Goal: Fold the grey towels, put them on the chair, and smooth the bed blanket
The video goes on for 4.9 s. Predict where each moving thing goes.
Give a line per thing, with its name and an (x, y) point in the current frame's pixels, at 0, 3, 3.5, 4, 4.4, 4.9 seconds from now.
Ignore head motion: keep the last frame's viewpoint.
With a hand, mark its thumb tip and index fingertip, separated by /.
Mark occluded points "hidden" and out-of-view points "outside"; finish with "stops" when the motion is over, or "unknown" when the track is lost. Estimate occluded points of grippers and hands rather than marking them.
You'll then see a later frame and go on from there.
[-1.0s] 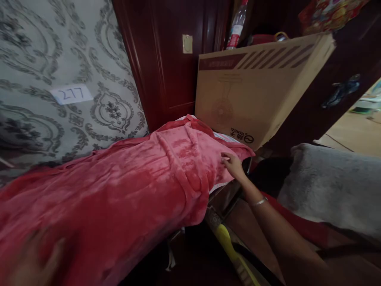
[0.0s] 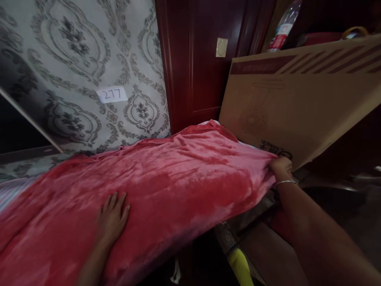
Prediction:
pink-red plush blanket: (137, 191) (167, 196) (170, 199) (157, 208) (152, 199) (153, 197)
left hand: (125, 203)/(124, 194) (34, 202)/(29, 202) outside (77, 176)/(81, 170) (87, 171)/(86, 170) (73, 168)/(74, 167)

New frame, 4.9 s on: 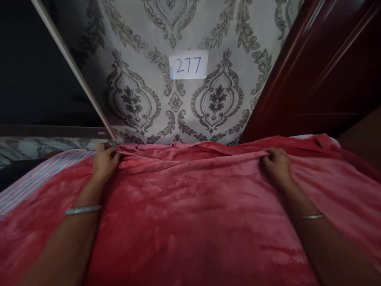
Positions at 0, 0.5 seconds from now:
left hand: (120, 153)/(122, 153) (116, 152)/(114, 145)

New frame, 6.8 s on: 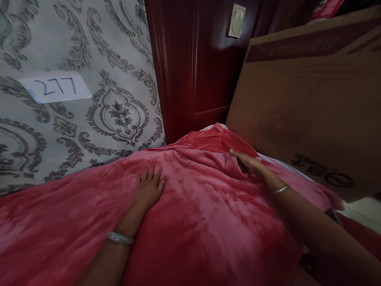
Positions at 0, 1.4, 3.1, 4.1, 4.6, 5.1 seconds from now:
pink-red plush blanket: (137, 218) hidden (145, 207) (149, 209) (147, 212) (151, 216)

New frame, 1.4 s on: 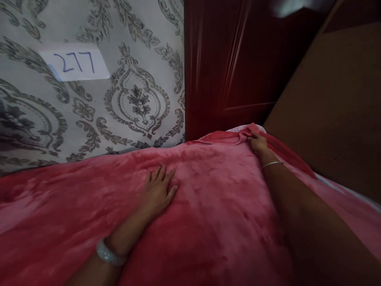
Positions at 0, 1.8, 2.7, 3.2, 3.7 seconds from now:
pink-red plush blanket: hidden (151, 209) (154, 215) (151, 219) (156, 221)
left hand: (175, 184)/(173, 170) (169, 176)/(167, 165) (171, 174)/(168, 164) (170, 175)/(168, 164) (170, 179)/(169, 165)

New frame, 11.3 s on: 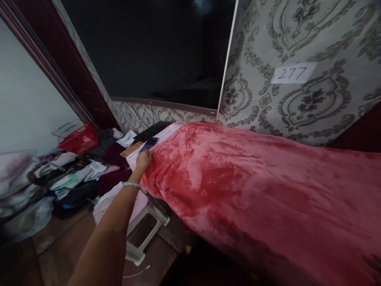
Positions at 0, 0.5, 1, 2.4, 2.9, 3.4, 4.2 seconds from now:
pink-red plush blanket: (262, 187) (269, 189) hidden (306, 198) stops
left hand: (151, 153)/(152, 156) (146, 156)/(144, 158) unknown

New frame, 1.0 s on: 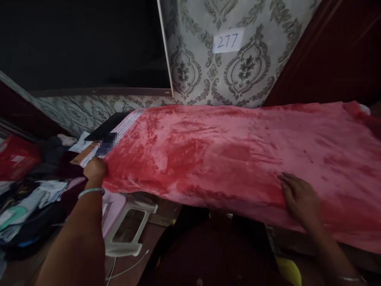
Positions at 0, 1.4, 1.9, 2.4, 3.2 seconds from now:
right hand: (283, 183)/(275, 177) (234, 163)/(236, 150) (261, 167)/(264, 157) (258, 167)/(258, 154) outside

